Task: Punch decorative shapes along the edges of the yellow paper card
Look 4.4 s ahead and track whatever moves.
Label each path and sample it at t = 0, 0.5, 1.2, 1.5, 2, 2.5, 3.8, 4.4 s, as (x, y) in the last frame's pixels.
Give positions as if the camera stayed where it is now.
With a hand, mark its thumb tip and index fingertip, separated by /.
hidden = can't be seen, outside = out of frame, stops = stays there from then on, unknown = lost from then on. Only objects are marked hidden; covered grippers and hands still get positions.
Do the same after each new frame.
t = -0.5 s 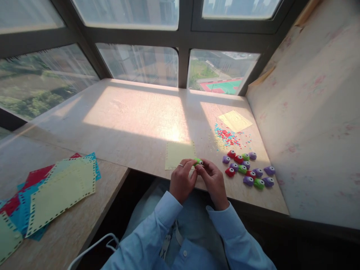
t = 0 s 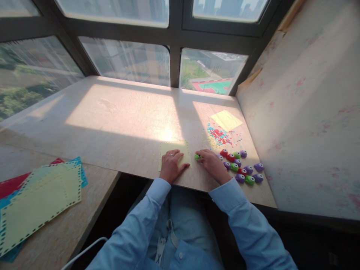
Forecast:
green craft punch: (198, 157) (193, 154) (192, 154) (190, 158) stops
right hand: (201, 158)/(193, 154) (198, 156)/(189, 152) (194, 156)/(188, 151) (192, 160)/(189, 156) (192, 158)/(189, 156) (192, 159)/(190, 156) (188, 153)/(194, 154) (188, 154)/(192, 154)

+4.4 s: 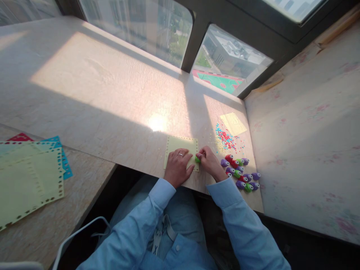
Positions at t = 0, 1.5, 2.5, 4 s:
green craft punch: (197, 159) (241, 169) (233, 183) (233, 183)
left hand: (193, 165)/(193, 158) (191, 163)/(191, 158) (191, 163)/(191, 159) (160, 153)/(159, 155)
right hand: (197, 154)/(200, 155) (241, 171)/(239, 165) (234, 186)/(235, 181) (201, 161)/(199, 161)

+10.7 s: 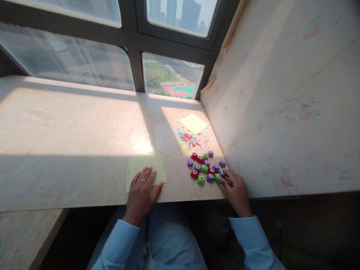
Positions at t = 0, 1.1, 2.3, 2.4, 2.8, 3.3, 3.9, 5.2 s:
yellow paper card with punched edges: (146, 170) (145, 172) (136, 170) (136, 171) (136, 171) (138, 170) (139, 171) (140, 175)
purple craft punch: (224, 176) (178, 181) (165, 175) stops
left hand: (161, 183)/(156, 173) (159, 184)/(157, 176) (156, 183)/(157, 178) (156, 182)/(157, 181) (151, 180)/(153, 180) (156, 183)/(156, 184) (156, 184)/(157, 184) (159, 192)/(163, 183)
right hand: (220, 177)/(221, 170) (184, 182)/(179, 178) (169, 175)/(163, 170) (168, 176)/(163, 170) (167, 177)/(162, 172) (168, 177)/(162, 172) (169, 177)/(163, 172) (165, 177)/(163, 171)

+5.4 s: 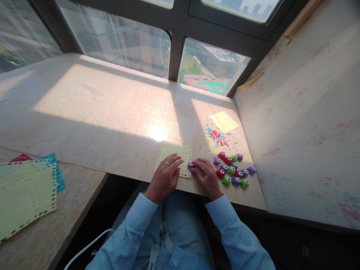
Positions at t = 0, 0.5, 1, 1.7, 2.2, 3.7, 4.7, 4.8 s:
left hand: (177, 168)/(184, 161) (174, 160)/(175, 152) (174, 160)/(174, 151) (176, 162)/(173, 151) stops
right hand: (193, 168)/(192, 162) (193, 170)/(192, 164) (193, 169)/(192, 163) (193, 169)/(192, 163) (193, 169)/(192, 163) (188, 160)/(193, 164) (190, 160)/(191, 164) (192, 160)/(191, 163)

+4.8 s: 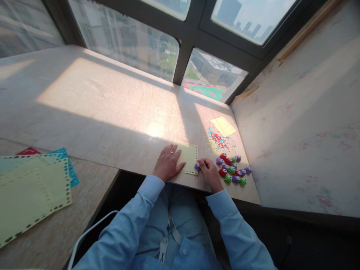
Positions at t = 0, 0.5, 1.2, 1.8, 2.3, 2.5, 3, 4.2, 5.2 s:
purple craft punch: (197, 166) (207, 167) (194, 177) (170, 174) (149, 169) (148, 168) (149, 168) (159, 155) (163, 155)
left hand: (184, 162)/(181, 151) (184, 162)/(181, 151) (182, 172)/(184, 169) (172, 176)/(169, 167) (153, 173)/(146, 165) (152, 172)/(146, 164) (152, 172)/(146, 165) (159, 158)/(159, 152) (163, 158)/(163, 152)
right hand: (200, 159)/(198, 162) (206, 168)/(207, 163) (195, 181)/(192, 174) (184, 177)/(182, 168) (158, 156)/(157, 156) (159, 155)/(158, 157) (168, 151)/(167, 153) (201, 156)/(202, 152) (201, 164)/(202, 163)

